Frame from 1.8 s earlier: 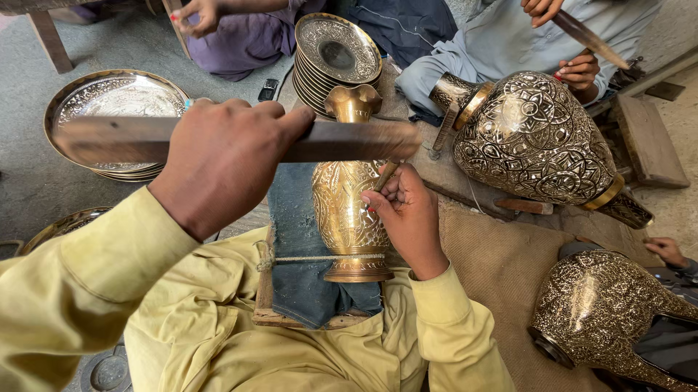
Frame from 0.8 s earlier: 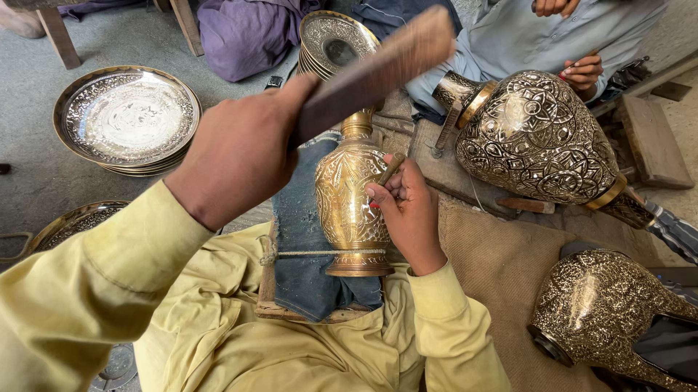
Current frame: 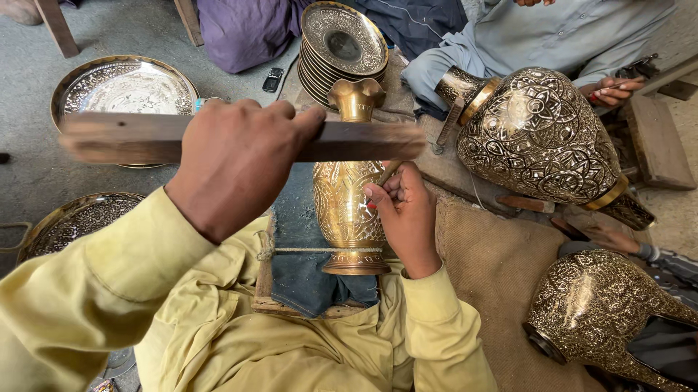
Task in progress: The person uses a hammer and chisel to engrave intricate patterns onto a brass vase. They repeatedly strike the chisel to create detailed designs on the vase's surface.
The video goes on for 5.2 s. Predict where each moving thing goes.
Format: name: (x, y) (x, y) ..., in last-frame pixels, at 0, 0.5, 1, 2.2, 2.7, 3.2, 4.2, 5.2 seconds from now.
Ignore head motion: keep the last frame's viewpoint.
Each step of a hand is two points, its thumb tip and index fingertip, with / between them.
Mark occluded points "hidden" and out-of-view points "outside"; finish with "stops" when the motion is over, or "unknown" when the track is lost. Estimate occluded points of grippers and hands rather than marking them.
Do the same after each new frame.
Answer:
long dark wooden striking stick: (242, 139) (282, 142) (298, 142) (255, 143) (332, 99) (259, 100) (288, 111) (299, 120)
small metal chisel with red band: (382, 181) (384, 180) (384, 181) (396, 178) stops
left hand: (288, 137)/(299, 125) (285, 142)/(319, 108) (291, 146)/(317, 111) (291, 139)/(293, 130) (327, 107)/(347, 84) (329, 112)/(336, 99) (322, 116)/(334, 100) (325, 122)/(335, 106)
right hand: (369, 185)/(380, 168) (370, 188)/(384, 165) (371, 188)/(385, 169) (379, 181)/(398, 167) (379, 177)/(399, 167) (378, 178)/(396, 168) stops

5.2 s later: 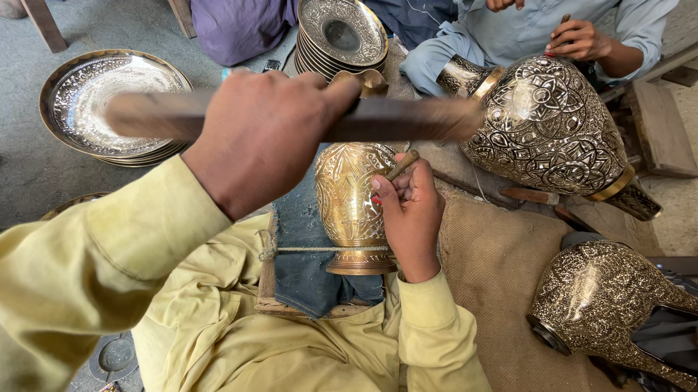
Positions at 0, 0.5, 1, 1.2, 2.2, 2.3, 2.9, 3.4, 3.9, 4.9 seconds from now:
long dark wooden striking stick: (294, 117) (342, 108) (254, 139) (251, 141) (268, 102) (319, 95) (264, 111) (237, 119) (254, 119) (283, 115)
small metal chisel with red band: (394, 174) (391, 176) (388, 179) (389, 179) (385, 159) stops
left hand: (321, 118)/(332, 102) (333, 119)/(347, 88) (314, 135)/(309, 129) (307, 132)/(304, 128) (301, 105)/(310, 94) (311, 109)/(324, 76) (286, 105)/(313, 85) (271, 116)/(285, 107) (270, 115)/(305, 87) (281, 131)/(303, 74)
right hand: (376, 178)/(392, 162) (374, 178)/(391, 164) (370, 179)/(387, 182) (372, 178)/(388, 181) (367, 165)/(383, 149) stops

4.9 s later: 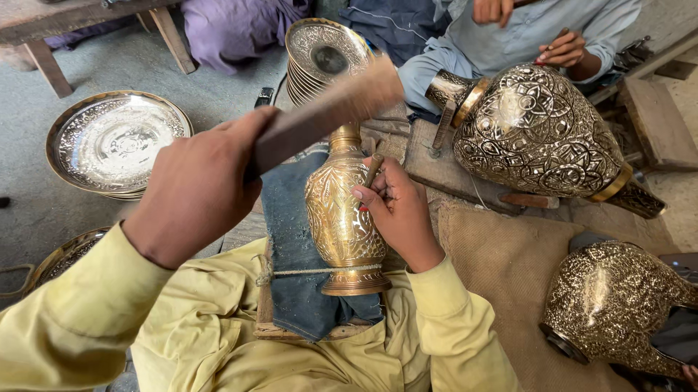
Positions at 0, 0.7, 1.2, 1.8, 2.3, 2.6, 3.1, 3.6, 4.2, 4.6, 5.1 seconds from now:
long dark wooden striking stick: (262, 148) (234, 181) (261, 181) (236, 188) (256, 121) (279, 102) (284, 121) (224, 149) (239, 158) (238, 176) (251, 133)
small metal chisel with red band: (370, 180) (371, 182) (367, 187) (379, 175) (377, 173) (378, 173) (379, 174) (378, 176) (378, 178) (384, 178) (384, 172)
left hand: (262, 163)/(278, 108) (241, 183)/(274, 136) (252, 193)/(273, 143) (242, 184)/(273, 151) (269, 121)/(290, 104) (272, 113)/(299, 75) (279, 135)/(301, 101) (261, 144)/(277, 129) (260, 152)/(302, 110) (256, 174)/(283, 131) (260, 135)/(284, 109)
right hand: (357, 190)/(366, 167) (353, 189)/(371, 189) (352, 193)/(361, 186) (362, 186)/(375, 155) (361, 182)/(374, 156) (362, 180)/(374, 154) (364, 182)/(374, 157) (362, 183)/(371, 162) (361, 183)/(372, 177) (369, 184)/(379, 167) (368, 181)/(381, 153)

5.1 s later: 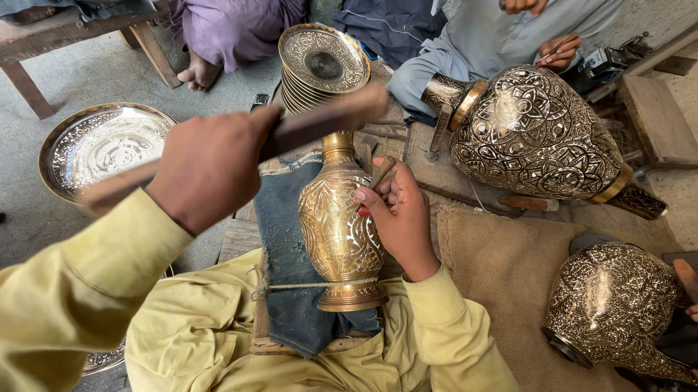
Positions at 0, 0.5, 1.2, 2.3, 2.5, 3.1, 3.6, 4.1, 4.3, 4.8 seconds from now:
long dark wooden striking stick: (238, 149) (237, 131) (270, 128) (243, 138) (232, 139) (290, 119) (244, 148) (224, 147) (216, 147) (272, 140)
left hand: (247, 151)/(270, 123) (270, 127)/(286, 120) (272, 135)/(298, 111) (270, 138)/(283, 131) (278, 134)/(288, 129) (278, 137)/(293, 95) (270, 141)/(284, 131) (266, 140)/(277, 134) (266, 140)/(266, 139) (272, 148)/(291, 119)

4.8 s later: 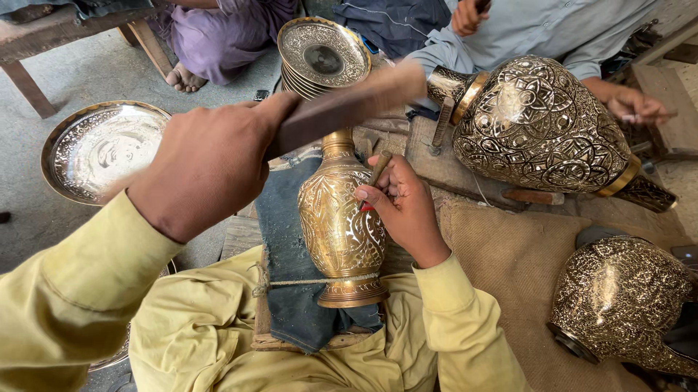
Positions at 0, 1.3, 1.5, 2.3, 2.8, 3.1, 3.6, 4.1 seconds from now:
long dark wooden striking stick: (267, 135) (283, 134) (284, 133) (253, 184) (279, 168) (331, 103) (347, 103) (320, 131)
left hand: (267, 143)/(287, 113) (280, 148)/(298, 94) (284, 151)/(303, 96) (252, 188)/(279, 154) (267, 199)/(276, 153) (315, 131)/(343, 60) (322, 131)/(347, 85) (308, 140)/(323, 116)
right hand: (360, 189)/(368, 164) (361, 187)/(367, 163) (361, 188)/(367, 163) (365, 180)/(371, 160) (367, 188)/(379, 155) (364, 185)/(377, 157) stops

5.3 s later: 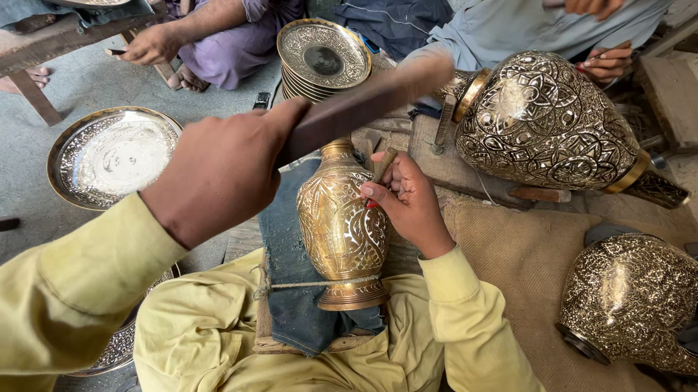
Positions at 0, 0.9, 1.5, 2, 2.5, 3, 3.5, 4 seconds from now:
long dark wooden striking stick: (294, 133) (273, 125) (283, 141) (317, 96) (328, 103) (288, 147) (297, 140) (234, 171)
left hand: (273, 155)/(298, 114) (278, 126)/(294, 117) (298, 130)/(315, 108) (306, 124)/(322, 82) (299, 135)/(320, 101) (302, 142)/(313, 116) (286, 152)/(301, 120) (238, 172)/(273, 125)

